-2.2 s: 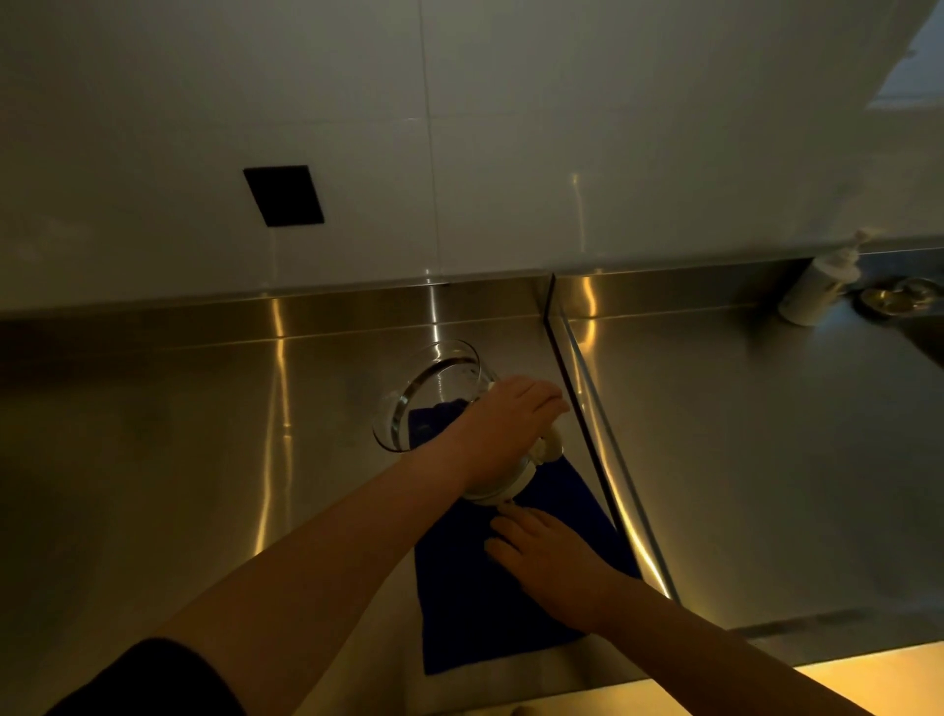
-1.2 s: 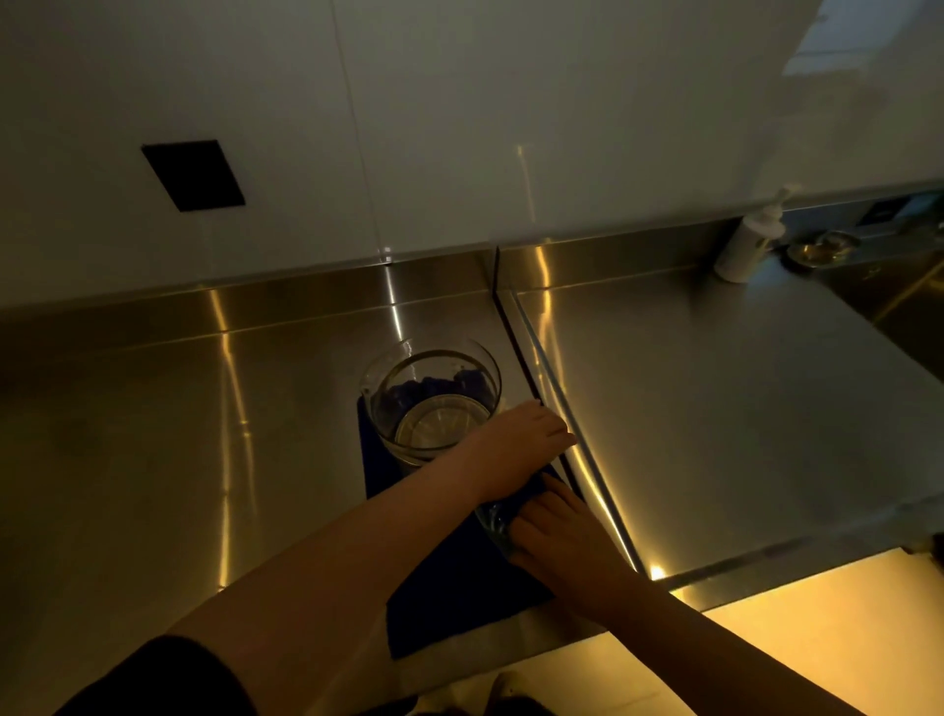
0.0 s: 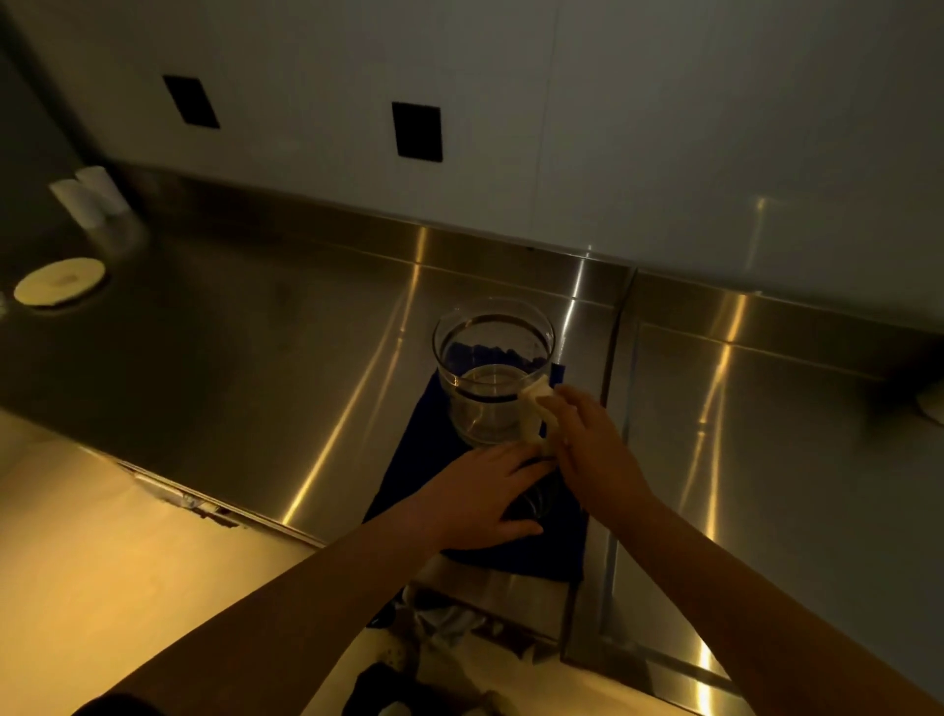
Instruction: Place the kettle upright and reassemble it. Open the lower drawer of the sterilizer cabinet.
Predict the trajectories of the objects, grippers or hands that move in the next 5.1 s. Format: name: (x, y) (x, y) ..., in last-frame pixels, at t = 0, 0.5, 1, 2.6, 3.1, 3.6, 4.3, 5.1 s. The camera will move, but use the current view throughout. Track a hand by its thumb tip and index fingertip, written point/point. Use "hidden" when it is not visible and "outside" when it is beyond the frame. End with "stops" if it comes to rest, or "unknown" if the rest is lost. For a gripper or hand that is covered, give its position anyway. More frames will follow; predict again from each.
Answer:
glass kettle with cream handle: (496, 376) (478, 368) (461, 360) (84, 275) (91, 279) (98, 283) (96, 294) (96, 294)
clear drinking glass: (529, 497) (516, 501) (435, 455) (24, 328) (11, 322) (17, 320) outside outside
left hand: (541, 521)/(556, 452) (528, 524)/(557, 452) (445, 481)/(454, 407) outside outside outside outside outside

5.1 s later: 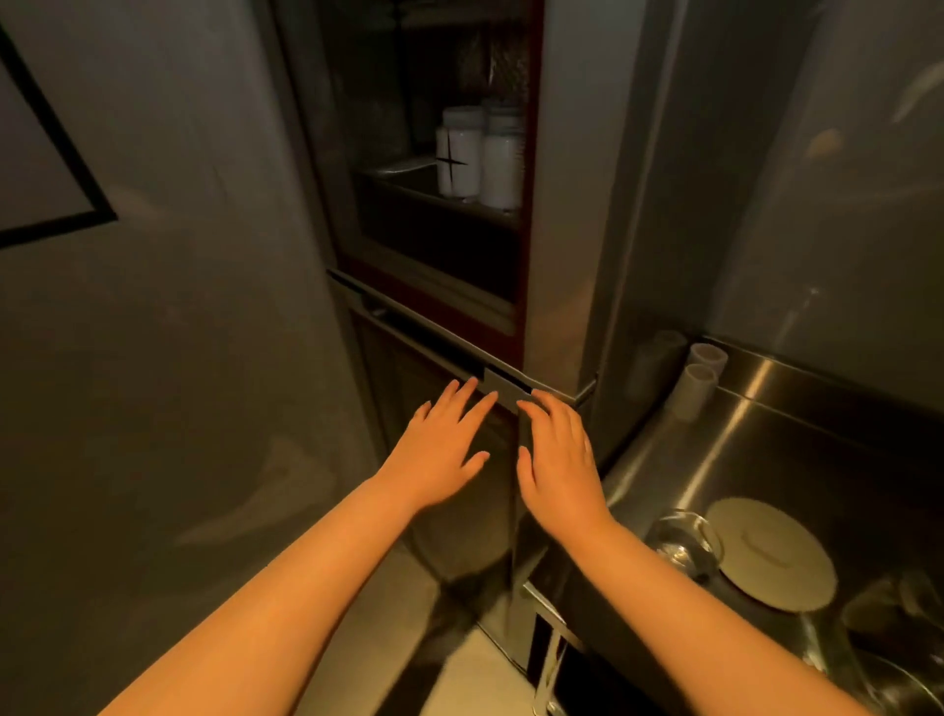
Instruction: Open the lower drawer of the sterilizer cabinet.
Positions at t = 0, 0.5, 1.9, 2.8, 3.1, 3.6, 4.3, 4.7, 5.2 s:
steel-framed glass sterilizer door: (450, 509) (450, 509) (453, 476) (409, 485) (384, 490) (363, 510) (319, 567) (306, 622) (290, 699)
left hand: (488, 448)/(494, 383) (421, 390)/(434, 344) (406, 376)/(425, 336) (355, 404)/(377, 360) (332, 400)/(353, 354) (316, 415)/(355, 373) (304, 468)/(358, 439) (341, 493)/(393, 471) (372, 550)/(433, 524)
right hand: (523, 446)/(522, 401) (452, 412)/(450, 364) (431, 392)/(448, 352) (400, 409)/(417, 377) (367, 393)/(388, 353) (364, 409)/(382, 372) (324, 450)/(367, 424) (316, 496)/(365, 459) (342, 558)/(398, 512)

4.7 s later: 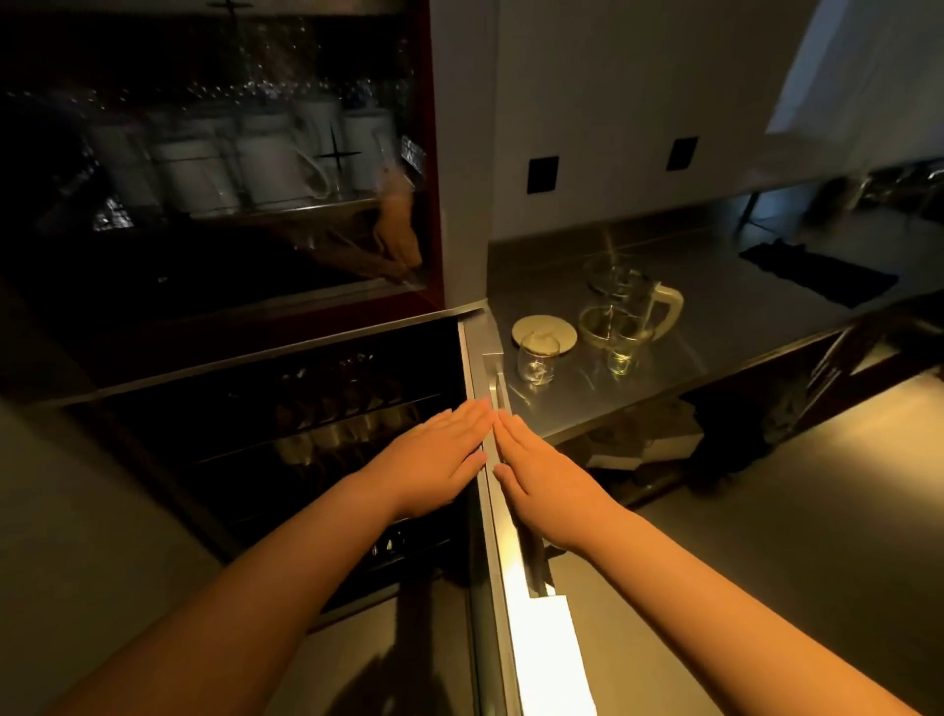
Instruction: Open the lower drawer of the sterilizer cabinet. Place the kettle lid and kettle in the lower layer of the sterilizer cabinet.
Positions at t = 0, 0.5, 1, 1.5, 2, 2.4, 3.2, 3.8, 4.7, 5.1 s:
steel-framed glass sterilizer door: (509, 583) (578, 580) (518, 492) (517, 348) stops
left hand: (486, 447)/(495, 399) (543, 437)/(550, 386) (524, 372)/(547, 347) (550, 362)/(574, 333) (586, 315)/(587, 294) (574, 322)/(572, 305) (551, 344)/(554, 324) (548, 345)/(553, 325) (549, 336)/(554, 326) (549, 331)/(554, 325)
right hand: (486, 459)/(486, 403) (547, 451)/(540, 396) (516, 403)/(517, 359) (532, 383)/(550, 343) (616, 326)/(636, 298) (629, 292)/(647, 268) (620, 286)/(637, 273) (619, 285)/(641, 274) (667, 322)/(657, 276) (661, 325)/(657, 282)

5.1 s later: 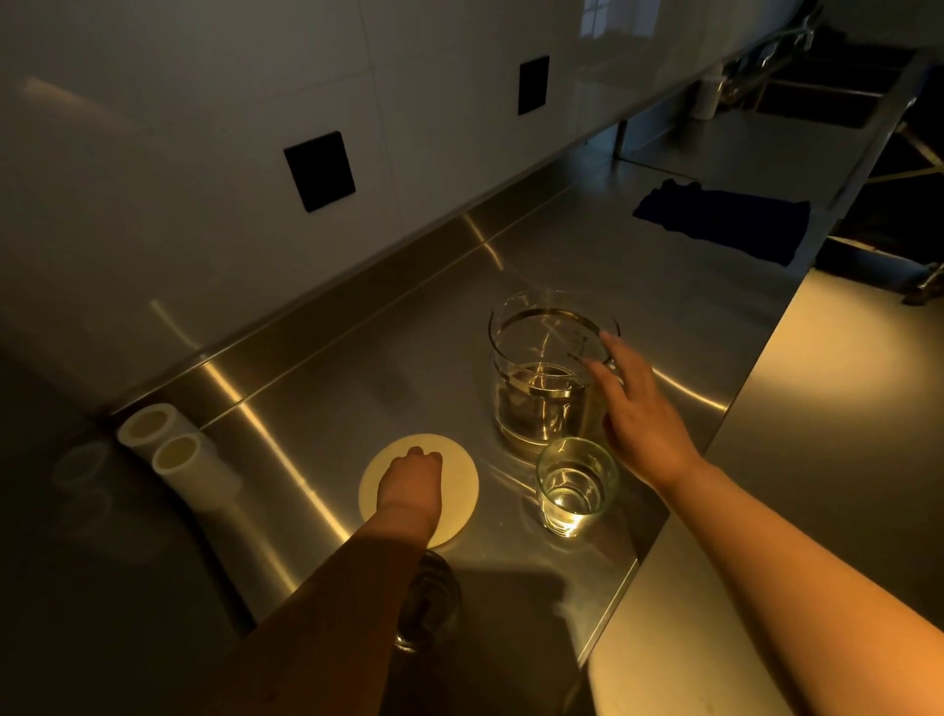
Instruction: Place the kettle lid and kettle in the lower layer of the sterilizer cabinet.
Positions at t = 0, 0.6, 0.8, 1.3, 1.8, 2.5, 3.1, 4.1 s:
glass kettle with cream handle: (547, 375) (554, 368) (571, 356) (659, 308) (761, 419) hidden hidden hidden
round cream kettle lid: (419, 490) (418, 484) (412, 448) (431, 393) (447, 525) hidden hidden hidden
left hand: (426, 480)/(431, 454) (426, 493)/(427, 449) (427, 470)/(426, 419) (449, 427)/(450, 356) (450, 594)/(477, 447) unknown
right hand: (615, 430)/(590, 358) (607, 416)/(586, 367) (619, 414)/(602, 356) (721, 394)/(721, 306) (898, 587)/(935, 457) unknown

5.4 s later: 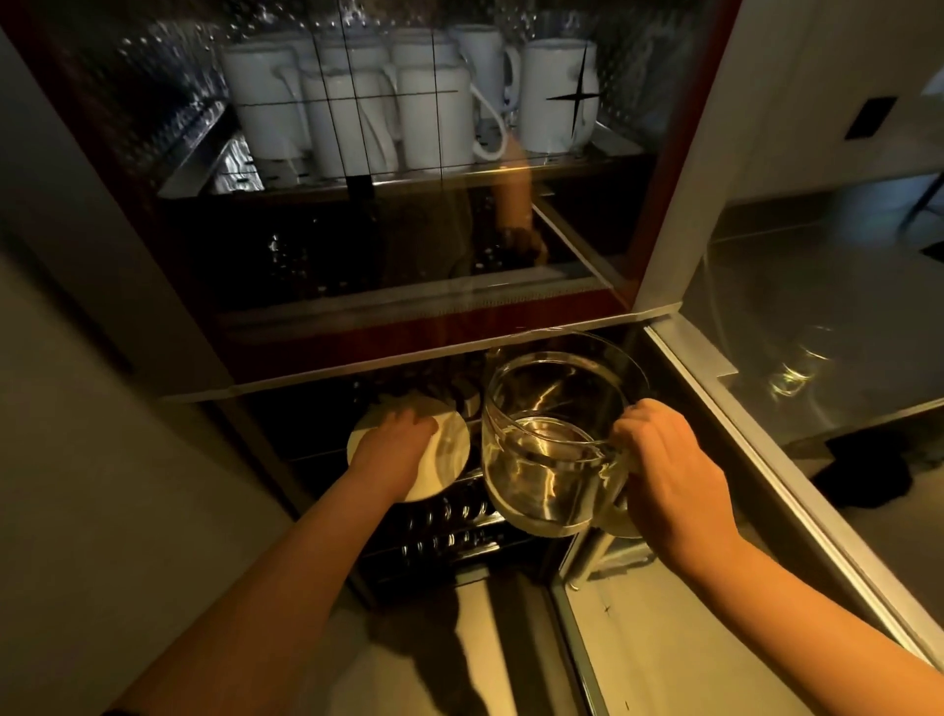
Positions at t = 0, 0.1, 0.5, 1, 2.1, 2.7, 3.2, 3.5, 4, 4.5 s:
glass kettle with cream handle: (559, 434) (553, 436) (544, 447) (542, 437) (532, 438) (526, 440) (520, 446) (523, 449) (518, 449) (513, 462)
round cream kettle lid: (409, 447) (408, 447) (404, 445) (410, 437) (406, 421) (395, 414) (390, 407) stops
left hand: (407, 467)/(432, 419) (405, 466)/(430, 419) (401, 469)/(422, 417) (407, 459)/(419, 417) (440, 451)/(422, 423) (423, 484)/(421, 435) (427, 486)/(409, 436) (425, 476)/(407, 433) (435, 474)/(416, 424) (497, 463)/(504, 400)
right hand: (610, 465)/(610, 427) (608, 464)/(605, 429) (597, 485)/(595, 441) (595, 470)/(589, 433) (584, 480)/(577, 434) (573, 472)/(568, 433) (570, 482)/(561, 441) (575, 481)/(564, 442) (571, 482)/(560, 442) (562, 496)/(554, 453)

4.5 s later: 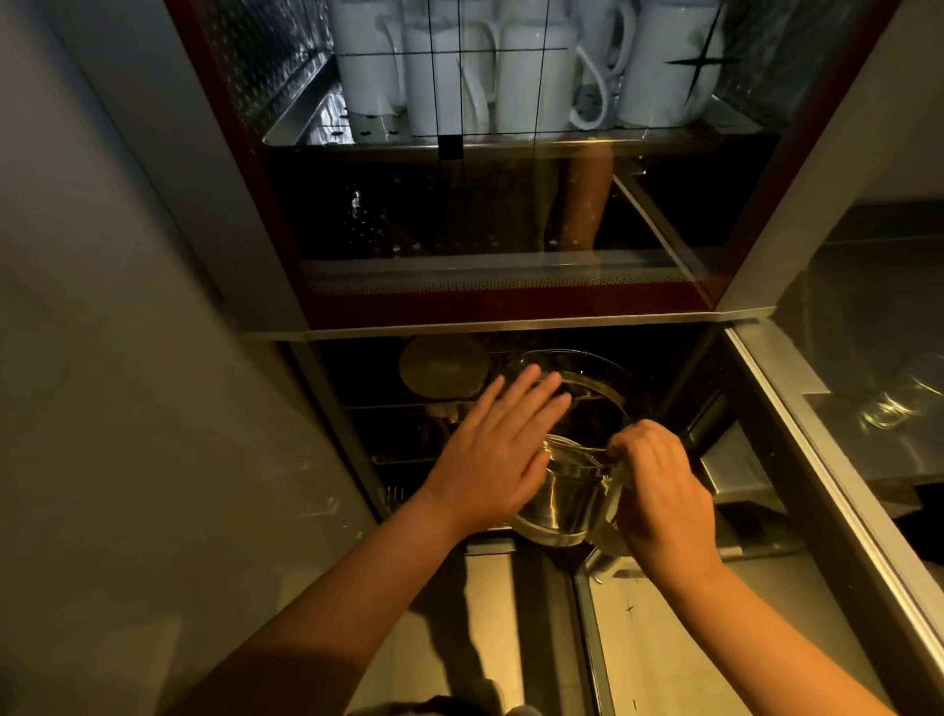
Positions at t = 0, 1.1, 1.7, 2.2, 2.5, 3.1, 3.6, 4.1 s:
glass kettle with cream handle: (561, 447) (568, 456) (552, 465) (547, 496) (546, 506) (594, 456) (576, 457) (562, 457)
left hand: (546, 445)/(561, 384) (606, 445)/(561, 426) (600, 445)/(554, 429) (609, 422)/(598, 383) (605, 413)/(607, 371) (591, 510)/(568, 398) (584, 486)/(590, 414) (575, 476)/(585, 436)
right hand: (606, 489)/(605, 445) (632, 548)/(609, 516) (688, 552)/(634, 549) (666, 562)/(610, 558) (650, 579)/(596, 572) (631, 513)/(626, 459) (627, 504)/(618, 453) (616, 518)/(619, 462)

